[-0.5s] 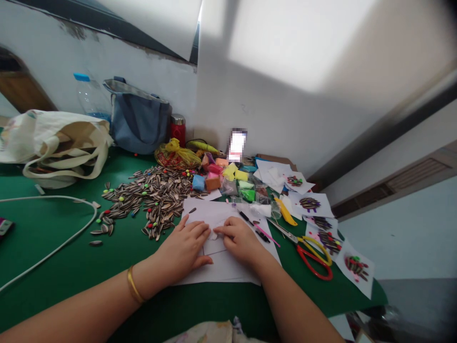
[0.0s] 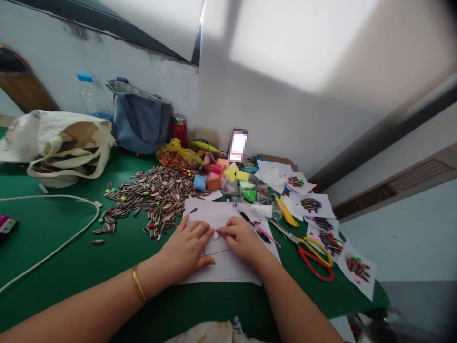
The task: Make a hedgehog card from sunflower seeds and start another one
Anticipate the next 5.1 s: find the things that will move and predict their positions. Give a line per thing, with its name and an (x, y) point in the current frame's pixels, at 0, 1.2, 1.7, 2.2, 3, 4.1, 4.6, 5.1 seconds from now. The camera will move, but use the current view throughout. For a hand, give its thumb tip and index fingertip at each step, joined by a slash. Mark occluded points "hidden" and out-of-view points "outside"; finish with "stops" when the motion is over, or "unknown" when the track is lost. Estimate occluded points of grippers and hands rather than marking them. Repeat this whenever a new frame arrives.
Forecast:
left hand: (215, 261)/(216, 232) (215, 260)/(213, 238) (214, 260)/(215, 236) (215, 261)/(218, 235) (214, 260)/(216, 234) (214, 260)/(215, 235) (214, 260)/(215, 234) (213, 266)/(219, 243)

